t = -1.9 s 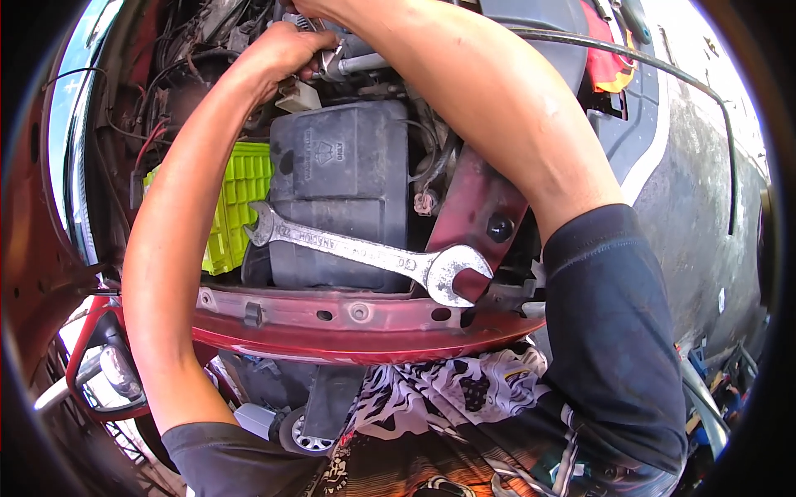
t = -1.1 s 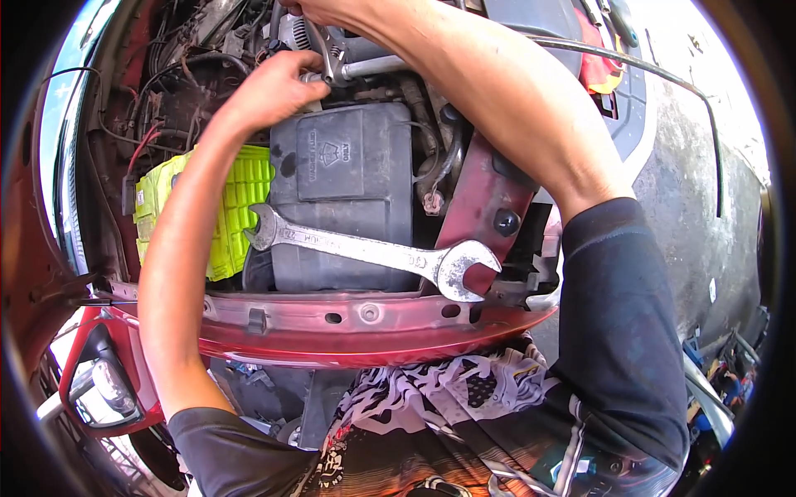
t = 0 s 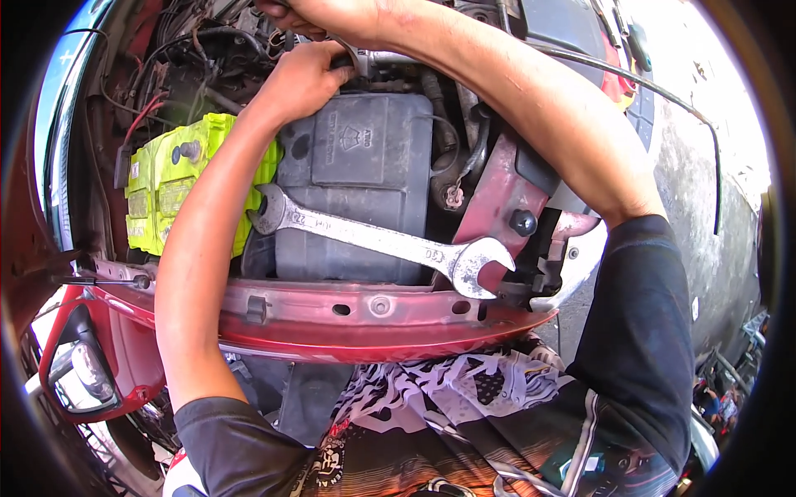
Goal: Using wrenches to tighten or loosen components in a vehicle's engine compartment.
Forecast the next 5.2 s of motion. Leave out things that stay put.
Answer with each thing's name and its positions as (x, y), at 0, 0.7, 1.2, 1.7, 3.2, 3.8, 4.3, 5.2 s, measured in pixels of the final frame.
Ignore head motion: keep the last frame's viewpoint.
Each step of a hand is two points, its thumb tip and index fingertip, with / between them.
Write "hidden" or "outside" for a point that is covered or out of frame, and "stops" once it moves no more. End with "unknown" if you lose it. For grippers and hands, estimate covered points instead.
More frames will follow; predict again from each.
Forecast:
smaller steel combination wrench: (326, 35) (303, 19) (301, 29) (296, 23) (328, 25) (349, 28) (360, 20) (354, 27)
left hand: (348, 70)/(349, 56) (363, 48)/(328, 45) (355, 43)/(320, 35) (346, 45)/(325, 50) (142, 84)/(166, 41) (190, 113)/(210, 103) (252, 126)/(273, 103) (314, 193)/(332, 157)
right hand: outside/(241, 19) outside/(245, 13) outside/(229, 16) outside/(219, 12) outside outside outside outside

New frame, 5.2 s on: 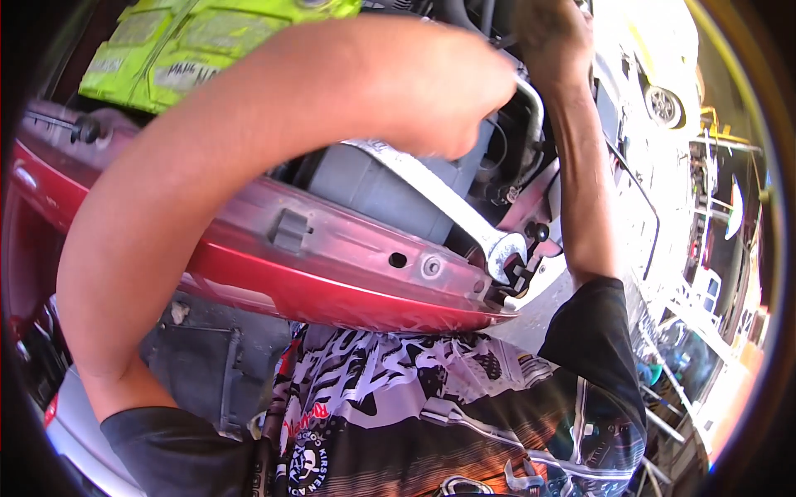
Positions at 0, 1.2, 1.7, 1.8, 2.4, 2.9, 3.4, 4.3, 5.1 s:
large silver open-end wrench: (429, 189) (412, 166) hidden outside outside outside outside (503, 19) (501, 22)
smaller steel combination wrench: (522, 37) (529, 20) (533, 31) (532, 29) (540, 27) (540, 32) (537, 36) (531, 47) (531, 47)
left hand: (433, 127)/(448, 108) (456, 225)/(467, 210) unknown
right hand: outside/(552, 18) outside/(529, 9) outside/(538, 19) outside/(537, 17) outside/(533, 15) outside/(548, 25) outside/(555, 24) (592, 15)/(581, 40) (586, 19)/(581, 46)

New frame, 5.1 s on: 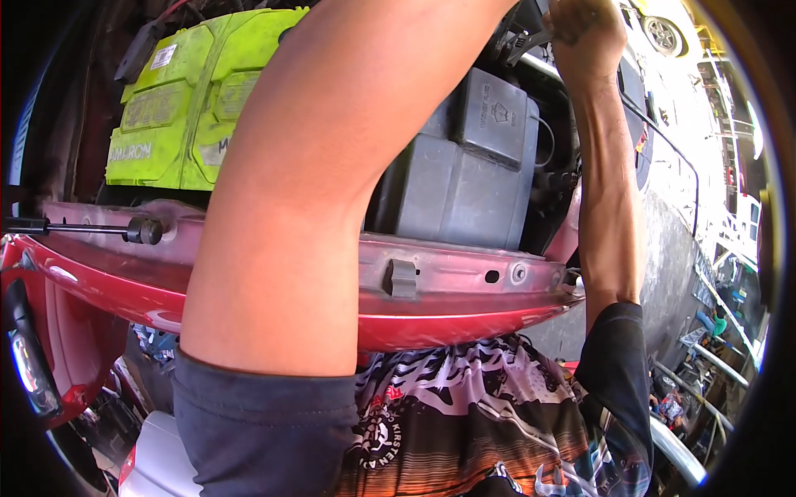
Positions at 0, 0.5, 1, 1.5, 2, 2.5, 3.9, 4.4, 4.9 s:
large silver open-end wrench: (516, 20) (515, 23) (527, 10) (530, 12) (525, 8) (518, 9) hidden hidden hidden
right hand: outside/(592, 25) outside/(582, 19) outside/(580, 14) outside/(583, 20) outside/(586, 24) outside/(586, 13) outside/(599, 9) outside/(595, 6) outside/(587, 6)

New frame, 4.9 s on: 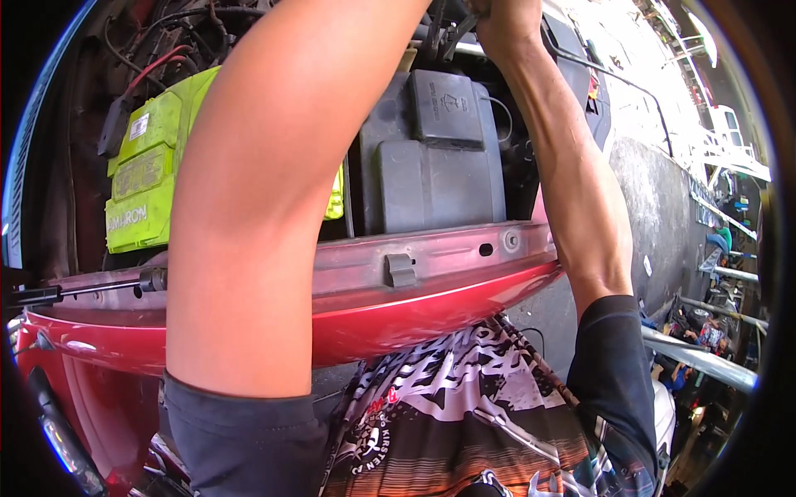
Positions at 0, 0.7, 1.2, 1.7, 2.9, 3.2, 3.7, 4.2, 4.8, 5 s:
smaller steel combination wrench: (473, 20) (478, 5) (471, 13) stops

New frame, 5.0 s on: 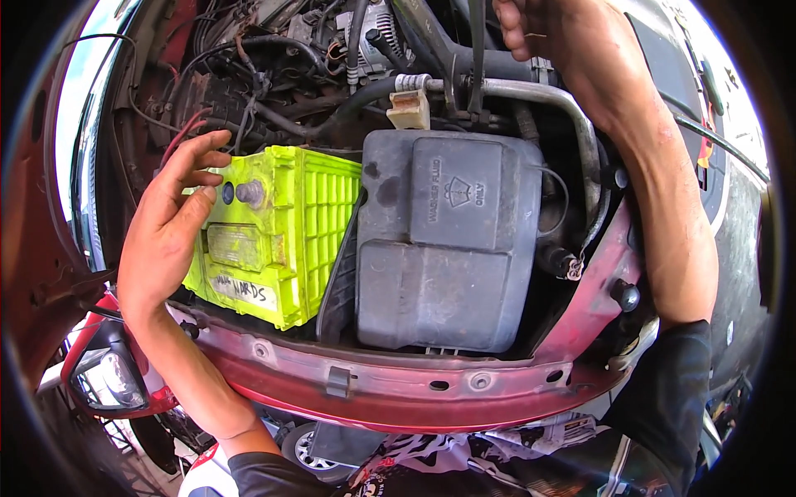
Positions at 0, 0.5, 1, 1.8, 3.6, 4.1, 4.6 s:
large silver open-end wrench: (429, 31) (429, 31) (429, 31) (464, 21) hidden (469, 26) (451, 31)
smaller steel combination wrench: (478, 37) (478, 37) (478, 37) (507, 44) (479, 81) (484, 55) (499, 27)
left hand: (211, 197)/(224, 137) (222, 198)/(228, 136) (212, 187)/(214, 120) unknown

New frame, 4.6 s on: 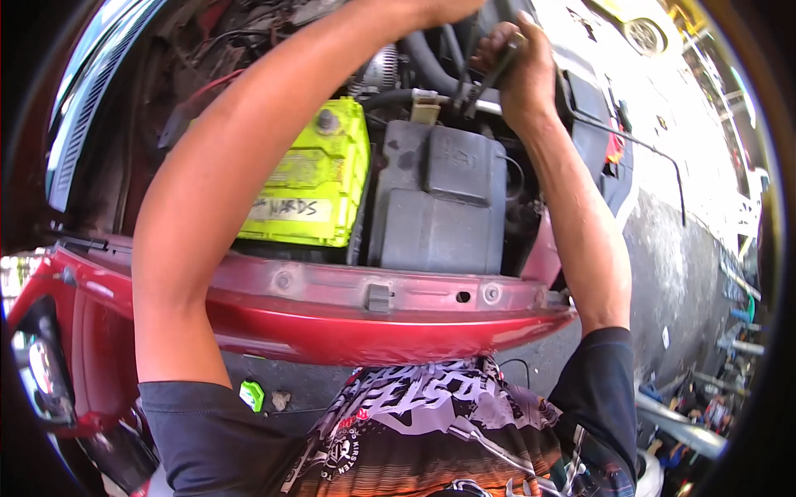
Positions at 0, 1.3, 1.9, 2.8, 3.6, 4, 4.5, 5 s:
left hand: outside (318, 73)/(317, 61) (331, 77)/(325, 63) (324, 81)/(316, 66) (322, 83)/(320, 69) (320, 76)/(318, 62) (319, 79)/(319, 64) (316, 83)/(315, 68)
right hand: (517, 19)/(489, 38) (527, 67)/(522, 68) (516, 66)/(512, 76) (515, 69)/(514, 82) (511, 68)/(505, 73) (514, 70)/(508, 74) (514, 72)/(512, 79) (518, 77)/(513, 80)

